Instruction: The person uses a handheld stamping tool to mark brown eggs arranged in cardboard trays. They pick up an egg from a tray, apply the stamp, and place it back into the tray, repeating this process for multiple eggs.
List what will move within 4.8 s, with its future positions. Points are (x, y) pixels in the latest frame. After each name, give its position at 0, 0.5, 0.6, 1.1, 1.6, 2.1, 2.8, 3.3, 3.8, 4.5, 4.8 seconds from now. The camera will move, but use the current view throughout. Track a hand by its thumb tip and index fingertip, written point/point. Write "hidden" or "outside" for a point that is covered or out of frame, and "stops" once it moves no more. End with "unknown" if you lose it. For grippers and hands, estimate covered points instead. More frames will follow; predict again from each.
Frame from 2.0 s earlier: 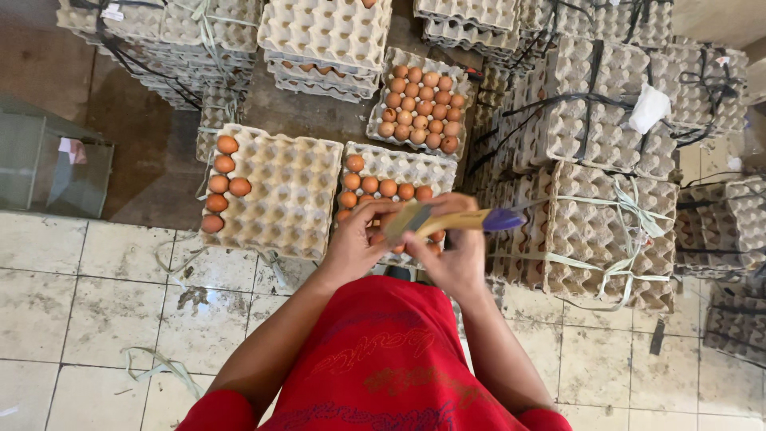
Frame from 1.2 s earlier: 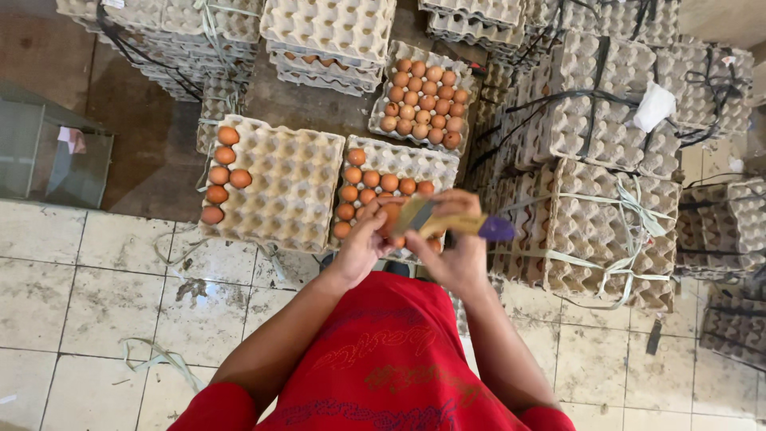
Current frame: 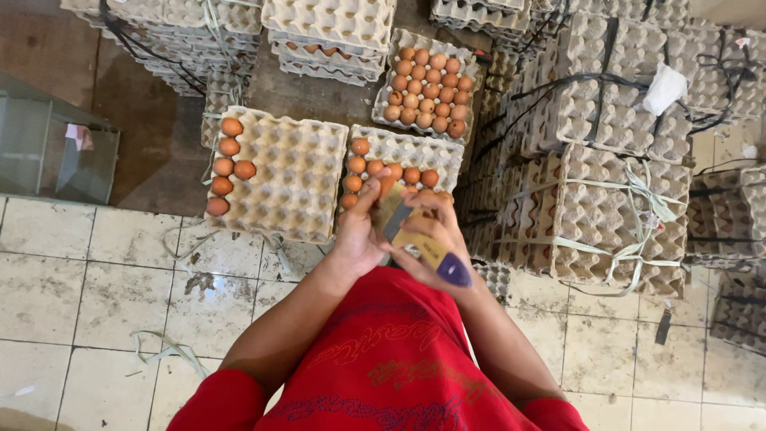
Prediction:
wooden paintbrush with purple handle tip: (421, 242) (431, 242) (430, 238) (415, 246) (445, 229) (452, 209) (447, 233) (473, 197) (428, 196) (450, 152) (455, 152)
brown egg: (385, 190) (382, 194) (378, 192) (370, 190) (377, 187) (381, 191) (388, 194) (401, 216) (422, 198) (452, 157) (451, 157)
left hand: (378, 178)/(385, 175) (380, 180)/(387, 178) (372, 182)/(381, 179) (378, 181)/(384, 178) (382, 188)/(392, 170) (375, 183)/(387, 182) (387, 188)/(396, 188) (409, 243)/(401, 211) (409, 236)/(398, 204) (347, 244)/(341, 232) (354, 244)/(348, 231)
right hand: (387, 245)/(402, 227) (385, 245)/(404, 245) (385, 241)/(404, 238) (379, 256)/(392, 230) (396, 224)/(418, 218) (402, 214)/(417, 217) (394, 240)/(414, 242) (452, 218)/(455, 208) (412, 220)/(421, 206) (445, 174)/(457, 158) (446, 173)/(457, 159)

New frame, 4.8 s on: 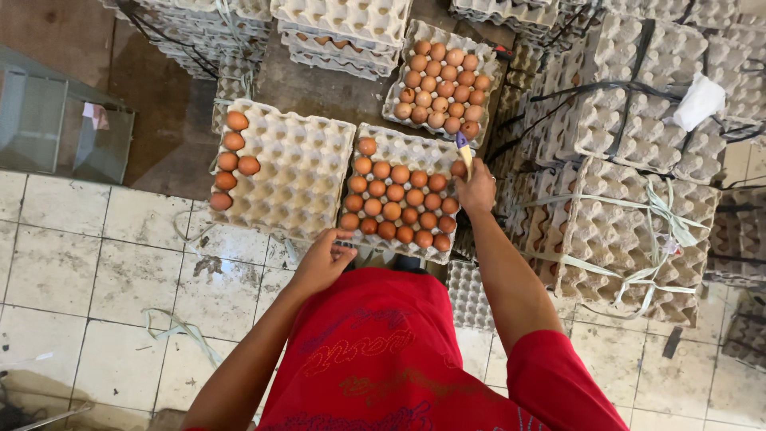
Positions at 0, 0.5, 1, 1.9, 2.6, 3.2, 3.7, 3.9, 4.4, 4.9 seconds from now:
wooden paintbrush with purple handle tip: (467, 157) (497, 195) (498, 261) (465, 224) (468, 220) (469, 236) (455, 247) (442, 264) (456, 258) (483, 219)
brown egg: (249, 165) (249, 165) (252, 165) (384, 208) (395, 223) (395, 223) (398, 216) (394, 211) (399, 212) (403, 220)
left hand: (355, 253)/(350, 238) (293, 208)/(285, 189) (249, 163)/(250, 159) (394, 221)/(395, 188) (409, 241)/(412, 201) (392, 225)/(414, 199) (390, 199)/(409, 192) (395, 205)/(411, 190) (395, 200)/(416, 201) (416, 240)/(414, 198)
right hand: (456, 179)/(469, 164) (477, 200)/(485, 197) (480, 262)/(486, 259) (410, 226)/(450, 212) (411, 238)/(433, 239) (423, 234)/(449, 237) (393, 275)/(410, 274) (391, 272)/(413, 267) (417, 240)/(433, 245) (420, 234)/(458, 212)

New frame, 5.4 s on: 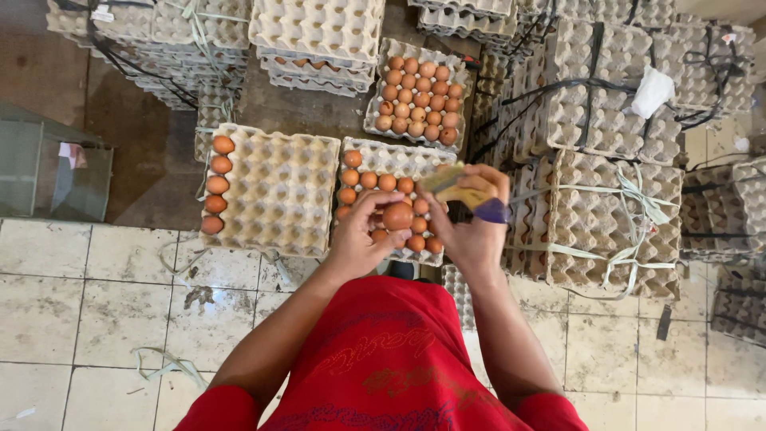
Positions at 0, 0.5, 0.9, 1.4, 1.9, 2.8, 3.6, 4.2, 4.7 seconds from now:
wooden paintbrush with purple handle tip: (463, 194) (440, 242) (475, 212) (441, 241) (470, 201) (436, 212) (448, 173) (450, 174) (485, 205)
brown egg: (397, 215) (387, 199) (386, 209) (385, 214) (392, 224) (424, 219) (441, 185) (441, 183) (437, 189)
left hand: (411, 233)/(403, 196) (381, 197)/(386, 186) (379, 197)/(385, 183) (388, 204)/(400, 192) (385, 206)/(399, 196) (409, 251)/(389, 220) (363, 260)/(358, 249) (364, 259)/(360, 249) (280, 221)/(270, 218)
right hand: (428, 196)/(444, 199) (396, 248)/(415, 249) (439, 198)/(453, 210) (396, 259)/(412, 260) (436, 192)/(449, 203) (419, 235)/(423, 219) (433, 195)/(450, 183) (433, 193)/(450, 184) (467, 210)/(472, 211)

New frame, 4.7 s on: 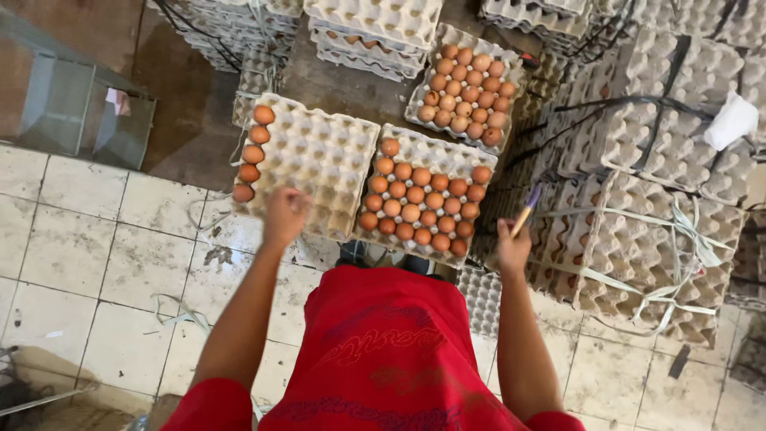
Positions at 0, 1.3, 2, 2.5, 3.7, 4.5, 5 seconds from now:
wooden paintbrush with purple handle tip: (522, 215) (491, 229) (505, 231) (465, 251) (460, 238) (474, 230) (513, 212)
brown egg: (248, 174) (397, 199) (426, 223) (421, 225) (419, 218) (429, 216) (435, 213)
left hand: (312, 201)/(303, 196) (409, 215)/(400, 183) (440, 241)/(440, 206) (425, 212)/(435, 208) (423, 198)/(436, 199) (429, 199)/(438, 203) (443, 231)/(443, 189)
right hand: (502, 218)/(507, 219) (448, 237)/(481, 215) (445, 228)/(473, 223) (427, 253)/(447, 263) (423, 244)/(437, 251) (434, 236)/(447, 240) (463, 231)/(494, 208)

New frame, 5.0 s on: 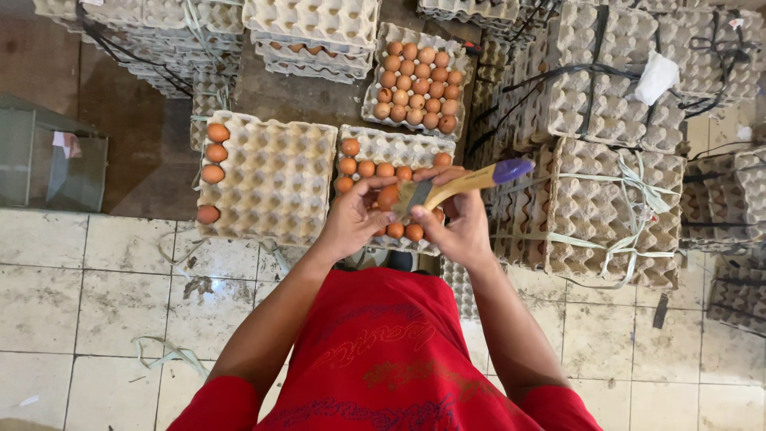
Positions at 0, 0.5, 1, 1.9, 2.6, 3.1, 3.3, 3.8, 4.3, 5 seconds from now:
wooden paintbrush with purple handle tip: (458, 184) (436, 198) (447, 199) (441, 189) (445, 247) (447, 240) (441, 238) (420, 236) (407, 228) (400, 205)
brown egg: (388, 198) (382, 206) (386, 196) (386, 200) (368, 147) stops
brown egg: (218, 133) (218, 133) (218, 133) (218, 133) (218, 133) (218, 133) (218, 133) (218, 128) (257, 137) (367, 200)
left hand: (400, 215)/(394, 175) (411, 212)/(398, 181) (386, 196)/(392, 189) (382, 183)/(392, 192) (370, 158)/(369, 139) (375, 149)/(376, 134) (320, 133)/(314, 117) (232, 136)/(216, 123) (270, 140)/(256, 136) (368, 190)/(369, 195)
right hand: (414, 209)/(441, 183) (393, 215)/(421, 193) (401, 208)/(420, 205) (413, 190)/(424, 194) (428, 259)/(443, 243) (431, 253)/(446, 235) (426, 254)/(439, 236) (408, 257)/(421, 239) (392, 241)/(402, 225) (369, 217)/(376, 226)

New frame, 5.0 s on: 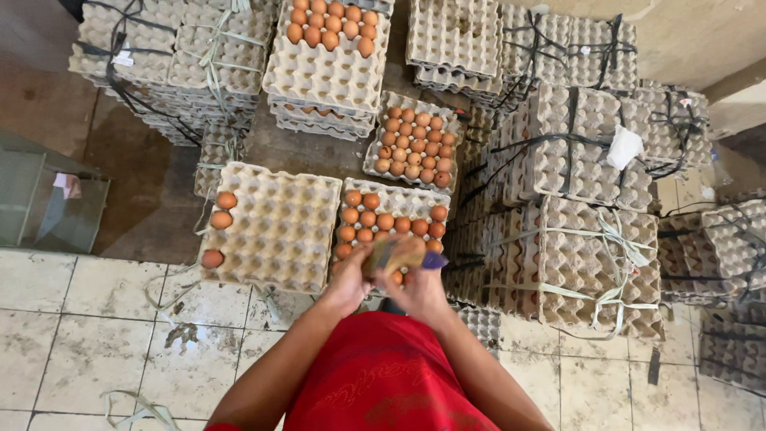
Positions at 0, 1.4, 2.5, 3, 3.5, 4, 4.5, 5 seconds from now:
wooden paintbrush with purple handle tip: (407, 256) (432, 284) (430, 278) (454, 248) (456, 230) (433, 262) stops
brown egg: (373, 250) (386, 261) (386, 257) (391, 252) (395, 257) (385, 240) stops
left hand: (373, 241)/(373, 245) (381, 238)/(389, 237) (378, 234)/(392, 241) (396, 260)/(395, 232) (403, 269)/(400, 237) (381, 230)/(394, 221) stops
right hand: (378, 267)/(385, 276) (401, 273)/(417, 280) (389, 299)/(403, 277) (411, 273)/(434, 248) (423, 236)/(445, 229) (399, 269)/(419, 276) (399, 265)/(417, 270) (405, 267)/(421, 272)

